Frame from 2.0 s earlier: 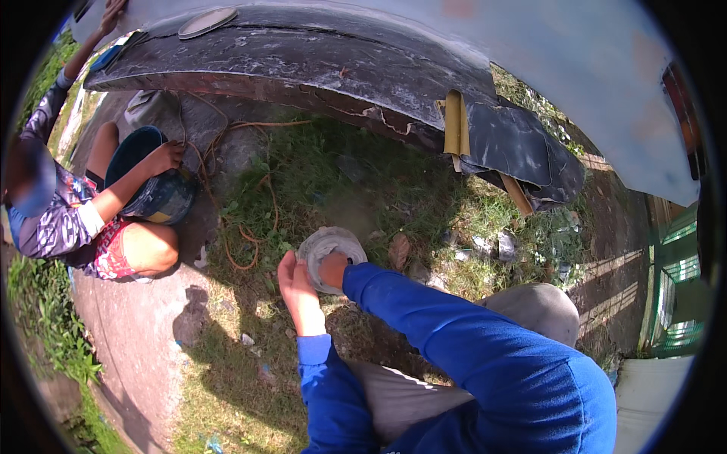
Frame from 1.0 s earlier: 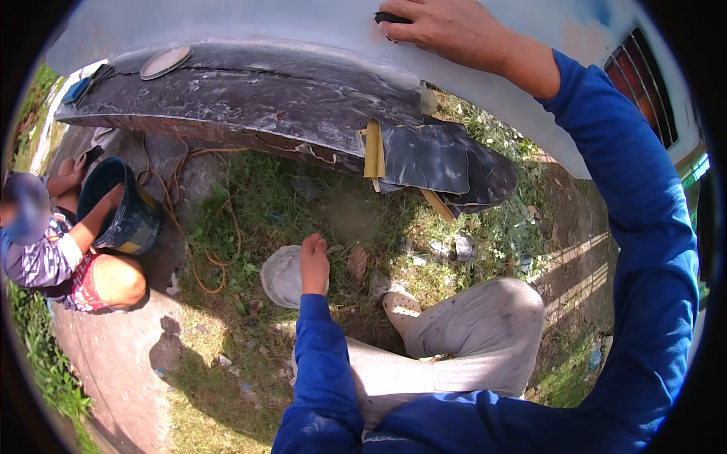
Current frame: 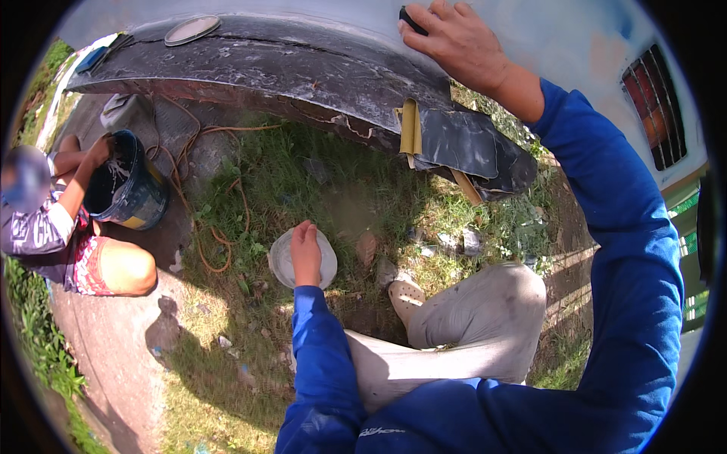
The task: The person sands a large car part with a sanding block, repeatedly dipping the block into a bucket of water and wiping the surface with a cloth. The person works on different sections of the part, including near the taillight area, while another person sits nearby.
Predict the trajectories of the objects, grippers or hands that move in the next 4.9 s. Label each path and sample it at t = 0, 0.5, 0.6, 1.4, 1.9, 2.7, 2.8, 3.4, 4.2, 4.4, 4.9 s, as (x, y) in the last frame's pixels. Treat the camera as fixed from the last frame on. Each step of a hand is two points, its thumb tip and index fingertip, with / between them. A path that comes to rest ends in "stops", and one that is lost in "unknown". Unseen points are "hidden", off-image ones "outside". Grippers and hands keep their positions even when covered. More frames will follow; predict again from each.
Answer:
black sanding block: (412, 20) (418, 40) hidden hidden hidden hidden hidden (407, 21) (419, 33) (417, 33) (408, 25)
small dark piece of sandpaper: (412, 20) (418, 40) hidden hidden hidden hidden hidden (407, 21) (419, 33) (417, 33) (408, 25)
left hand: (311, 224)/(312, 220) (307, 228)/(307, 224) (303, 233)/(304, 229) (312, 231)/(312, 225) (314, 233)/(312, 225) (420, 342)/(435, 313) (402, 345)/(413, 319) (375, 263)/(371, 256) (368, 253)/(362, 244) (368, 254)/(363, 247) (360, 252)/(357, 248)
right hand: (424, 39)/(414, 28) (435, 42)/(422, 31) (426, 21)/(415, 11) (412, 41)/(410, 36) (421, 40)/(413, 33) (394, 15)/(384, 11) unknown

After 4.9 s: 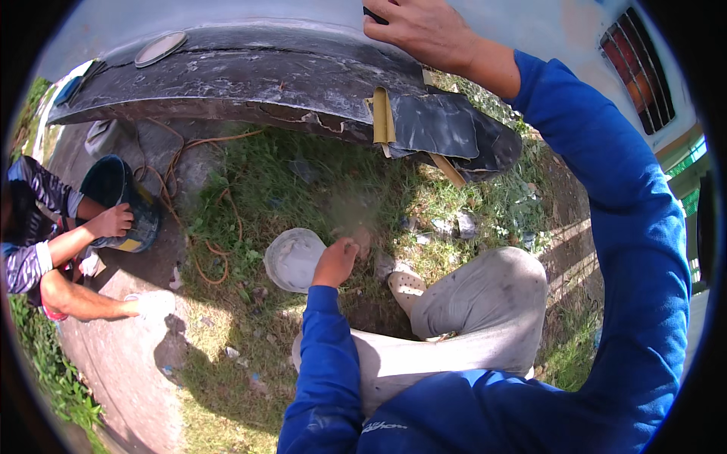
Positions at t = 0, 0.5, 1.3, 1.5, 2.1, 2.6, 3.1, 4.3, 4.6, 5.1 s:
black sanding block: (376, 15) (377, 3) (414, 15) (424, 23) (448, 45) (510, 91) (491, 67) (407, 249) (412, 247) (420, 244)
small dark piece of sandpaper: (376, 15) (377, 3) (414, 15) (424, 23) (448, 45) (510, 91) (491, 67) (407, 249) (412, 247) (420, 244)
left hand: (357, 247)/(354, 243) (358, 248)/(353, 241) (364, 247)/(359, 242) (360, 242)/(358, 239) (347, 243)/(345, 238) (346, 242)/(345, 238) (339, 246)/(337, 242) (305, 272)/(300, 268) (301, 257)/(280, 253) (289, 260)/(285, 259)
right hand: (388, 18)/(385, 12) (389, 8)/(385, 1) (412, 24)/(395, 14) (393, 6)/outside (447, 50)/(432, 43) (510, 91)/(490, 87) (492, 67)/(470, 62) (384, 275)/(383, 268) (407, 259)/(395, 248) (402, 252)/(385, 228)

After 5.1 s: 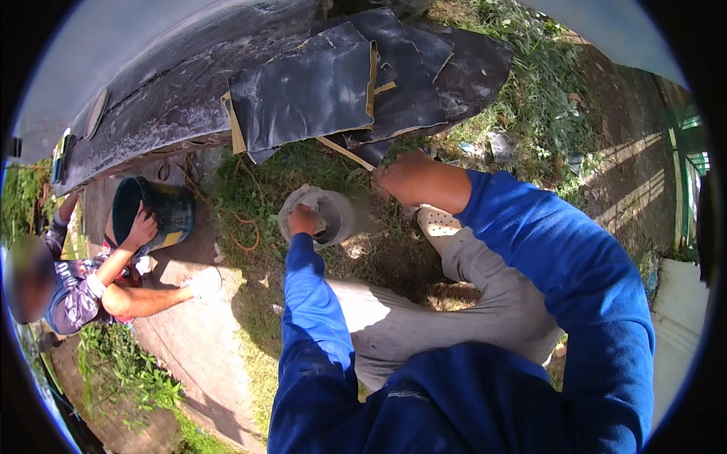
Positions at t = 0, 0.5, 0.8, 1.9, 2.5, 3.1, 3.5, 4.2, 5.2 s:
black sanding block: (426, 186) (436, 181) (451, 180) hidden hidden hidden hidden hidden hidden
small dark piece of sandpaper: (426, 186) (436, 181) (451, 180) hidden hidden hidden hidden hidden hidden
grey-white cloth: (312, 212) (305, 200) (323, 182) (214, 262) (149, 68) hidden hidden outside (601, 53)
left hand: (311, 212)/(308, 212) (278, 195)/(295, 183) (319, 178)/(315, 171) (204, 261)/(202, 241) unknown
right hand: (410, 195)/(389, 171) (451, 183)/(440, 174) (466, 185)/(451, 171) (415, 214)/(411, 213) (403, 207)/(398, 206) (434, 199)/(427, 202) (409, 188)/(402, 187) (417, 189)/(401, 186) (405, 195)/(399, 195)

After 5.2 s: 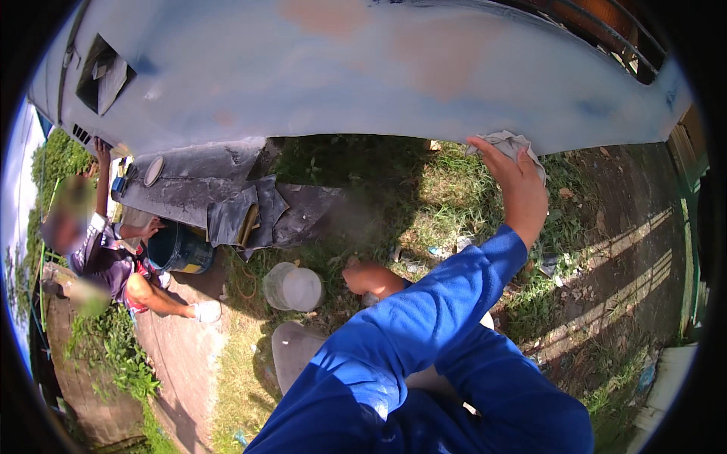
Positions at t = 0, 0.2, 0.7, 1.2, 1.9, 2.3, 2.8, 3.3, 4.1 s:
black sanding block: hidden hidden hidden hidden (459, 56) (446, 44) (423, 84) (513, 46) (464, 102)
small dark piece of sandpaper: hidden hidden hidden hidden (459, 56) (446, 44) (423, 84) (513, 46) (464, 102)
grey-white cloth: (511, 150) (516, 151) (321, 15) (515, 92) (359, 36) (355, 34) (367, 38) (353, 40) (356, 39)
left hand: (519, 149)/(469, 135) (526, 155)/(483, 112) (368, 33)/outside (490, 114)/(528, 121) (347, 86)/(368, 51) (344, 80)/(368, 49) (354, 76)/(365, 53) (343, 77)/(354, 54) (348, 77)/(360, 53)
right hand: (357, 283)/(356, 282) (351, 282)/(347, 278) (347, 283)/(345, 282) (344, 284)/(342, 281) (451, 82)/(471, 45) (435, 60)/(452, 25) (438, 94)/(444, 67) (492, 73)/(494, 42) (469, 120)/(465, 94)

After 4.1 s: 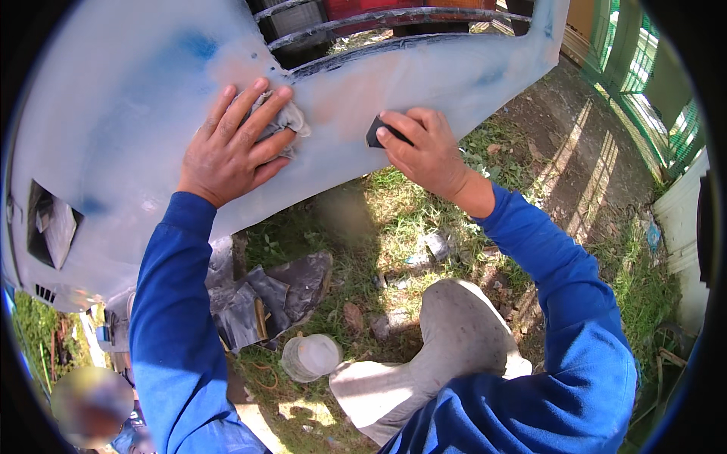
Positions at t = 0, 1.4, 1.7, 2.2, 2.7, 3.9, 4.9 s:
black sanding block: (386, 132) (338, 128) (337, 124) (359, 89) (447, 206) (429, 221) (354, 307)
small dark piece of sandpaper: (386, 132) (336, 129) (336, 124) (361, 89) (451, 205) (431, 221) (345, 307)
grey-white cloth: (278, 118) (277, 116) (276, 115) (269, 120) (436, 51) (451, 205) (363, 337)
left hand: (284, 154)/(288, 130) (284, 153)/(290, 132) (281, 150)/(287, 129) (277, 148)/(281, 122) (423, 82)/(439, 60) (441, 197)/(441, 189) (339, 317)/(354, 311)
right hand: (396, 143)/(387, 126) (359, 152)/(341, 148) (357, 148)/(339, 147) (377, 102)/(365, 85) (453, 197)/(463, 190) (441, 202)/(435, 200) (337, 298)/(339, 299)

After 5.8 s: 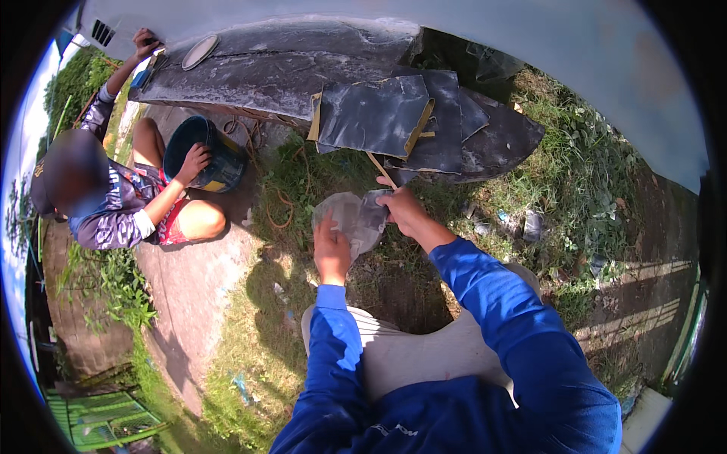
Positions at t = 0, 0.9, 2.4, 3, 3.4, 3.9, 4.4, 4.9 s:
small dark piece of sandpaper: (370, 216) (428, 194) (512, 212) outside outside outside outside outside
grey-white cloth: (352, 244) (424, 235) (428, 237) (426, 228) (386, 224) (393, 227) (389, 226) (387, 229)
left hand: (341, 231)/(331, 208) (426, 207)/(419, 204) (437, 211)/(441, 208) (422, 199)/(424, 193) (372, 196)/(375, 193) (382, 198)/(384, 194) stops
right hand: (377, 198)/(373, 188) (441, 191)/(447, 197) (509, 219)/(514, 215) outside outside outside stops

